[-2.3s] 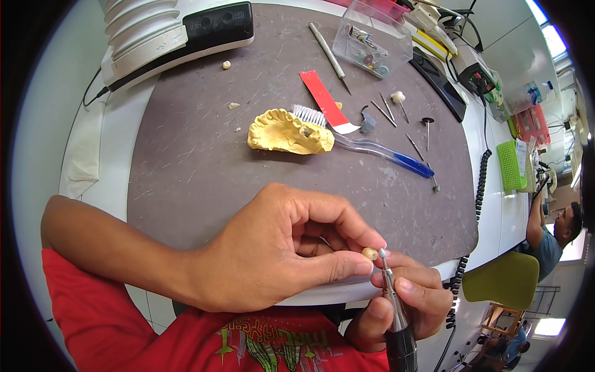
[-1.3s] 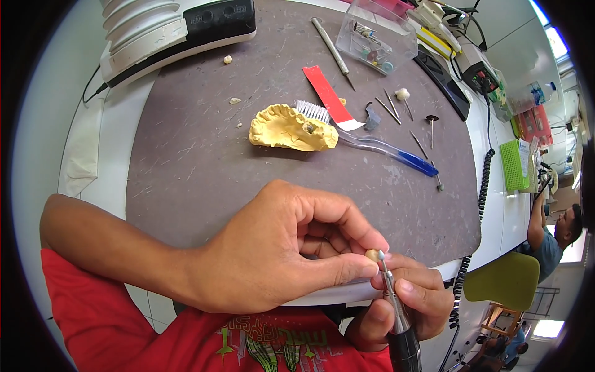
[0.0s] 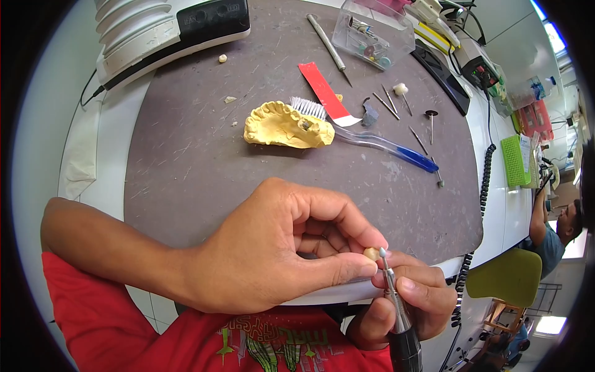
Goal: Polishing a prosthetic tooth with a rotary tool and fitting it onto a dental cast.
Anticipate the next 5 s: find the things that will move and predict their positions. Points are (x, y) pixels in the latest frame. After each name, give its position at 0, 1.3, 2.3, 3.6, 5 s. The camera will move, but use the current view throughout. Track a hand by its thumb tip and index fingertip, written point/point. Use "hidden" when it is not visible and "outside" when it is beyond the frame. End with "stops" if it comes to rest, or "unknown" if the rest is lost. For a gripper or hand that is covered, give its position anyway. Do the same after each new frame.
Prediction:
small ivory prosthetic tooth: (371, 253) (368, 253) hidden hidden (330, 152)
black and silver rotary handpiece: (403, 332) (400, 334) (501, 239) (443, 101) (443, 101)
yellow dental cast: (288, 127) (288, 127) (288, 127) (288, 127) (302, 143)
left hand: (364, 268)/(372, 250) (361, 268)/(372, 250) (359, 281)/(369, 269) (303, 98)/(311, 65) (290, 167)/(305, 105)
right hand: (375, 312)/(413, 280) (372, 315)/(407, 281) (496, 233)/(479, 238) (313, 118)/(312, 77) (335, 155)/(342, 148)

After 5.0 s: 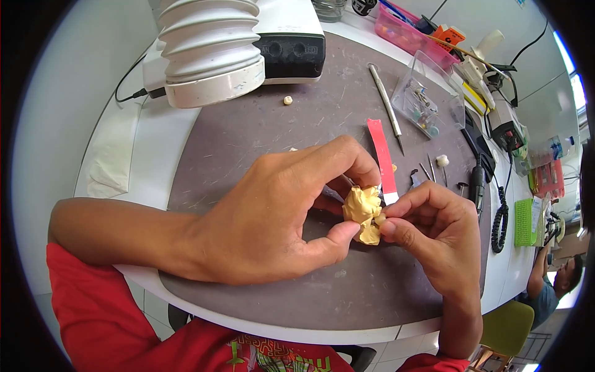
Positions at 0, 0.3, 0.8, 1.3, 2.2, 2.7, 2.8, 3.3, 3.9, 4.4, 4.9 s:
small ivory prosthetic tooth: (379, 219) (379, 221) (379, 220) (372, 218) (383, 227) (390, 232) (389, 234) (391, 239) (366, 223) (364, 230) (362, 238)
yellow dental cast: (363, 214) (365, 214) (365, 213) (361, 211) (366, 219) (373, 230) (372, 230) (373, 234) (365, 233) (366, 238) (367, 244)
left hand: (346, 232)/(373, 179) (348, 232)/(374, 179) (348, 231)/(374, 178) (341, 229)/(364, 178) (338, 238)/(358, 186) (366, 224)/(384, 197) (364, 228)/(383, 199) (364, 241)/(381, 203) (350, 254)/(359, 216) (349, 259)/(360, 226) (350, 261)/(368, 226)
right hand: (384, 223)/(390, 216) (390, 223)/(387, 215) (387, 221)/(387, 219) (381, 219)/(379, 219) (383, 233)/(385, 206) (392, 233)/(395, 195) (392, 235)/(395, 195) (390, 238)/(394, 200) (412, 189)/(414, 165) (449, 174)/(445, 159) (431, 196)/(421, 182)

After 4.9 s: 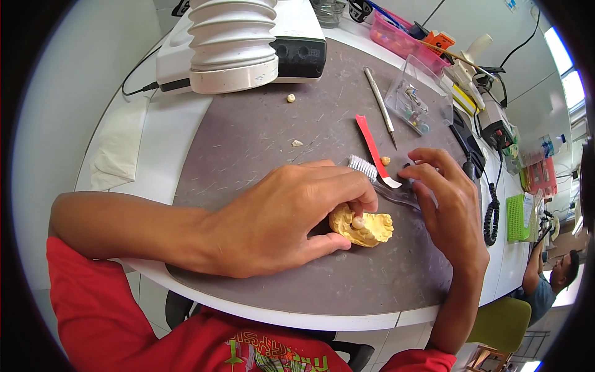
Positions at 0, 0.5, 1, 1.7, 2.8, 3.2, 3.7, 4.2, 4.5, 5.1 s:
small dark blue articulating paper: (406, 173) (418, 177) (358, 262) (358, 263) (372, 239) (373, 241) (367, 240) (374, 236) (371, 236) (368, 240)
left hand: (347, 245)/(363, 210) (341, 236)/(348, 215) (341, 238)/(348, 222) (347, 232)/(350, 216) (341, 235)/(350, 219) unknown
right hand: (422, 187)/(412, 174) (433, 191)/(432, 178) (366, 263)/(378, 264) (368, 262)/(379, 265) (385, 249)/(388, 233) (381, 244)/(386, 233) (377, 241)/(379, 231) (363, 250)/(392, 202) (360, 250)/(381, 211) (374, 245)/(372, 228)

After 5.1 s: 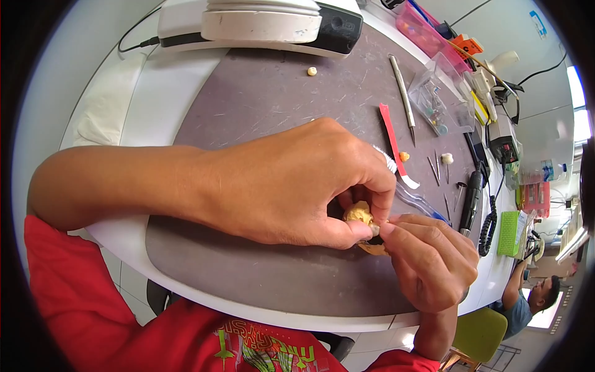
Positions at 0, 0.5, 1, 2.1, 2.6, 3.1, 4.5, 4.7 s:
small ivory prosthetic tooth: (374, 229) (372, 230) (373, 231) hidden (368, 233) (368, 238) (374, 242) (375, 244)
yellow dental cast: (365, 225) (363, 225) (363, 227) (375, 220) (363, 241) (361, 245) (353, 236) (353, 237)
small dark blue articulating paper: (376, 239) (376, 242) (377, 243) (432, 237) (383, 268) (392, 264) (377, 254) (375, 256)
left hand: (360, 232)/(368, 219) (360, 233)/(371, 219) (358, 233)/(370, 218) (360, 258)/(380, 240) (345, 240)/(377, 223) (354, 246)/(366, 230) (363, 247)/(371, 230) (362, 248)/(372, 230)
right hand: (381, 245)/(384, 228) (382, 241)/(388, 223) (381, 239)/(390, 229) (435, 231)/(449, 224) (393, 257)/(403, 259) (399, 260)/(406, 258) (386, 259)/(392, 251) (386, 259)/(389, 250)

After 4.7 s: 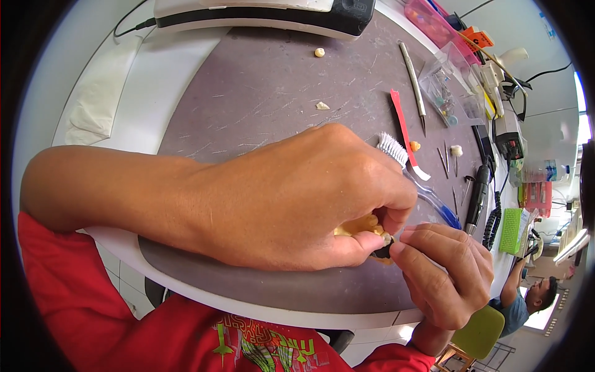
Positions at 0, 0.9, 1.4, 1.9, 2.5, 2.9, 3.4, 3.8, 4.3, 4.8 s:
small ivory prosthetic tooth: (386, 238) hidden hidden (382, 239) (380, 242) (381, 244) (385, 246) (397, 229) (413, 203) (408, 191)
black and silver rotary handpiece: (477, 200) (477, 200) (477, 200) (477, 200) (477, 200) (477, 200) (477, 200) (476, 207) (475, 213) (523, 246)
yellow dental cast: (363, 230) (366, 231) (362, 229) (362, 230) (371, 235) (376, 250) (377, 240) (381, 250) (358, 239) (358, 239)
small dark blue articulating paper: (384, 250) (391, 251) (382, 247) (381, 248) (378, 252) (377, 255) (387, 256) (436, 190) stops
left hand: (371, 242)/(383, 223) (365, 244)/(383, 226) (366, 240)/(378, 225) (365, 241)/(379, 225) (364, 241)/(378, 229) (365, 246)/(382, 233) (366, 245)/(380, 232) (359, 244)/(373, 237) (411, 219)/(412, 204) (406, 199)/(408, 187)
right hand: (395, 254)/(401, 245) (372, 260)/(421, 218) (391, 253)/(402, 235) (384, 252)/(399, 238) (392, 250)/(397, 245) (391, 252)/(396, 248) (396, 256)/(403, 252) (450, 187)/(458, 161) (465, 218)/(471, 242) (525, 216)/(510, 189)

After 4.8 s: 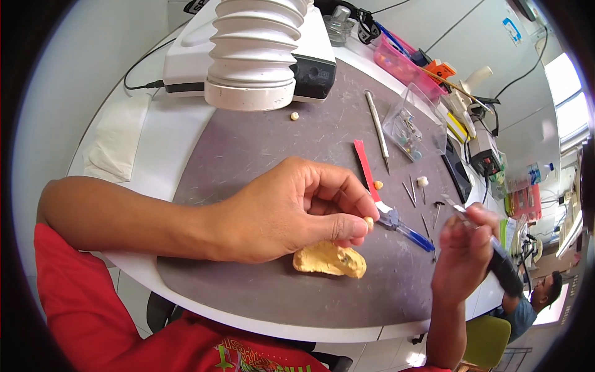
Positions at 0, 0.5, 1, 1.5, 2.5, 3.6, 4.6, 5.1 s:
black and silver rotary handpiece: (493, 253) (417, 285) (416, 286) (414, 286) (413, 286) (411, 286) (421, 284) (413, 290)
left hand: (365, 229)/(369, 220) (365, 227)/(372, 226) (364, 226)/(372, 228) (366, 225)/(372, 228) (366, 225)/(371, 229) (363, 233)/(368, 226) (365, 229)/(367, 217) (365, 241)/(370, 224)
right hand: (486, 227)/(472, 207) (373, 274)/(410, 246) (371, 273)/(406, 248) (369, 274)/(404, 247) (368, 274)/(401, 249) (367, 277)/(402, 250) (376, 277)/(412, 244) (366, 279)/(405, 251)

